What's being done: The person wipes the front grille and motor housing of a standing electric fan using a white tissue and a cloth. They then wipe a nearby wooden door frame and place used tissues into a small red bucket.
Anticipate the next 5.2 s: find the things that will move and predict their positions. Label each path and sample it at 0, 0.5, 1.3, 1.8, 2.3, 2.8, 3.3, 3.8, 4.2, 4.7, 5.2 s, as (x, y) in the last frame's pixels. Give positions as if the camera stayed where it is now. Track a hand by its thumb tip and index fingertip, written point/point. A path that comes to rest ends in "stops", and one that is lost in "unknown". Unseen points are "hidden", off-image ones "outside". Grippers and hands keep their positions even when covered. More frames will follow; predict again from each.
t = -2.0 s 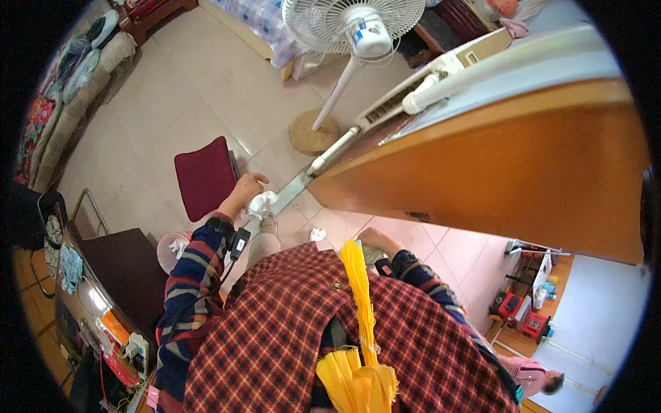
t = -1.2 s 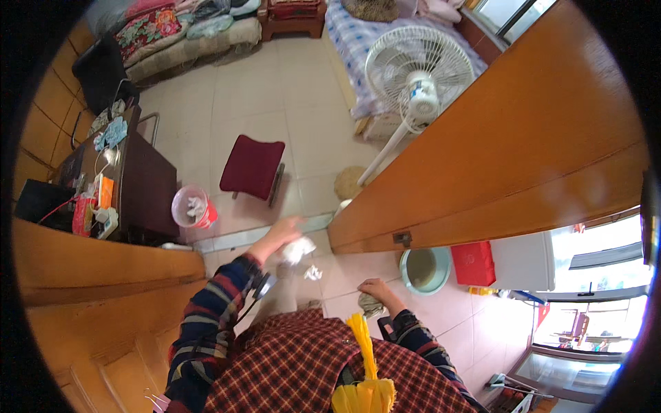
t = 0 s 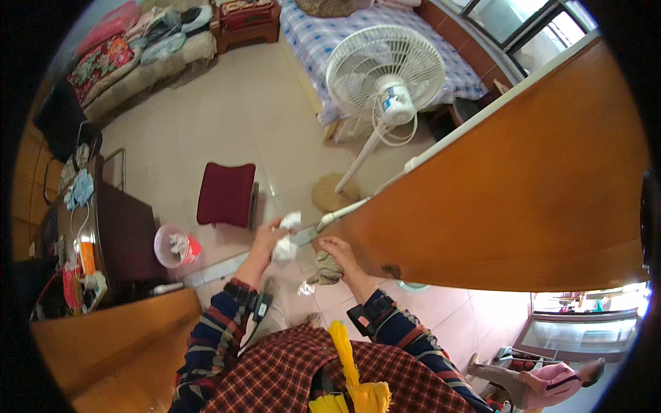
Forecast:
crumpled white tissue: (286, 240) (255, 286) (235, 234) (235, 253) (198, 279) (204, 301) (318, 220) (240, 353) (273, 372) (263, 339) (257, 271)
gray-beige cleaning cloth: (326, 269) (343, 302) (323, 326) (320, 315) (329, 269) (326, 270) (325, 262) (280, 240) (256, 227) (319, 291) (304, 256)
maroon cushioned stool: (226, 195) (226, 195) (226, 195) (226, 195) (226, 195) (226, 195) (226, 195) (226, 195) (229, 197) (274, 257) (280, 265)
left hand: (290, 232)/(293, 221) (255, 267)/(257, 269) (236, 230)/(238, 228) (231, 240)/(235, 242) (197, 267)/(200, 262) (200, 289)/(204, 284) (317, 203)/(326, 183) (239, 335)/(242, 338) (269, 356)/(272, 355) (260, 320)/(260, 319) (257, 252)/(253, 251)
right hand: (321, 243)/(318, 243) (336, 288)/(332, 288) (312, 315)/(309, 314) (316, 300)/(315, 300) (323, 250)/(325, 252) (316, 254)/(317, 254) (318, 242)/(320, 237) (268, 226)/(271, 227) (247, 218)/(250, 222) (303, 283)/(310, 281) (298, 248)/(300, 234)

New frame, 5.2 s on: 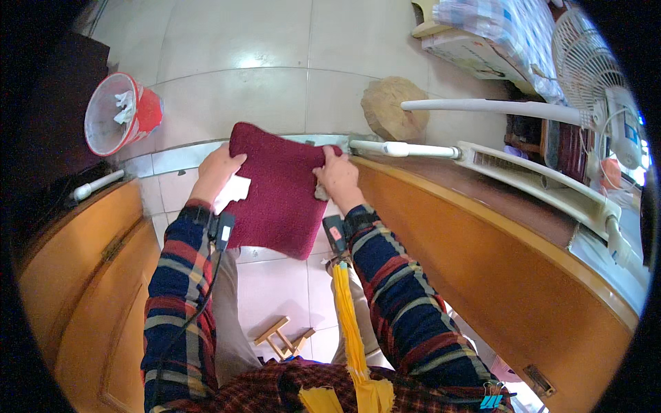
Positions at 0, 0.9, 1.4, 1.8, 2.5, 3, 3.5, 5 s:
crumpled white tissue: (233, 191) (279, 252) (256, 190) (268, 175) (247, 249) (313, 316) (329, 356) (250, 315)
gray-beige cleaning cloth: (321, 190) (312, 234) (307, 254) (279, 201) (435, 243) (349, 325) (384, 327) (396, 318)
maroon cushioned stool: (277, 191) (289, 313) hidden hidden hidden hidden hidden hidden
left hand: (245, 157)/(238, 152) (281, 237)/(286, 223) (257, 166)/(265, 156) (255, 153)/(263, 143) (264, 245)/(256, 233) (334, 314)/(341, 290) (348, 381)/(402, 328) (258, 312)/(269, 291)
right hand: (317, 172)/(329, 151) (316, 283)/(313, 272) (296, 252)/(286, 245) (255, 180)/(252, 164) (470, 248)/(477, 190) (348, 325)/(362, 322) (393, 328)/(392, 320) (405, 328)/(420, 299)

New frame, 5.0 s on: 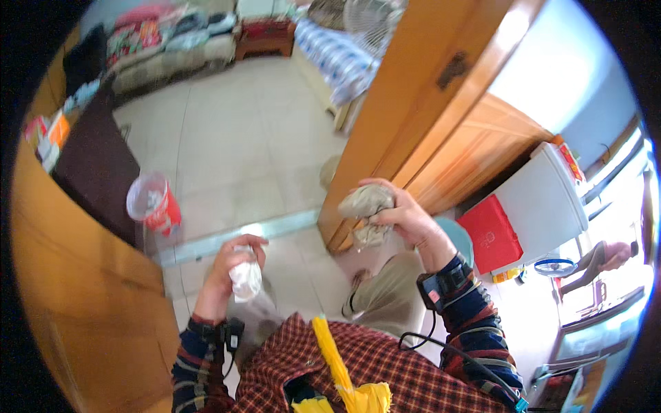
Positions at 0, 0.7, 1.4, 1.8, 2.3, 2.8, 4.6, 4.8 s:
crumpled white tissue: (245, 278) (286, 275) (292, 283) (299, 289) (289, 289) (286, 256) (222, 70) (173, 64)
gray-beige cleaning cloth: (368, 213) (464, 101) (472, 52) (440, 182) (462, 131) (443, 189) (222, 93) (226, 79)
left hand: (249, 257)/(261, 246) (295, 253)/(302, 247) (298, 261)/(305, 255) (308, 266)/(314, 262) (297, 265)/(301, 261) (283, 227)/(293, 224) (225, 66)/(227, 65) (172, 53)/(179, 54)
right hand: (379, 211)/(367, 179) (449, 108)/(457, 83) (463, 38)/(488, 14) (447, 158)/(445, 149) (451, 129)/(464, 120) (458, 180)/(458, 172) (211, 81)/(208, 92) (224, 64)/(215, 74)

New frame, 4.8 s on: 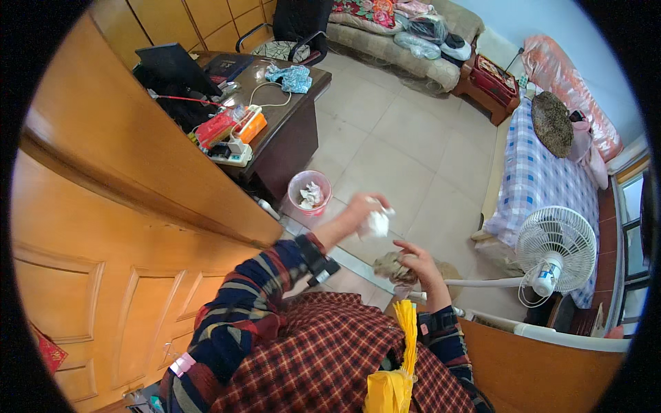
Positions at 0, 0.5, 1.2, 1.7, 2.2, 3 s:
crumpled white tissue: (377, 222) (326, 164) (289, 112) (326, 134) (370, 223) (358, 297)
gray-beige cleaning cloth: (395, 268) (430, 261) (423, 292) (410, 296) (403, 370) (434, 388)
blue checkered cloth: (290, 77) (290, 77) (290, 81) (377, 120) (410, 218) (386, 303)
left hand: (381, 211)/(387, 209) (337, 148)/(342, 148) (295, 95)/(294, 90) (346, 121)/(352, 124) (389, 206)/(395, 205) (382, 297)/(381, 297)
right hand: (401, 258)/(396, 247) (436, 259)/(435, 249) (427, 289)/(425, 286) (413, 302)/(413, 295) (400, 363)/(400, 358) (447, 386)/(458, 379)

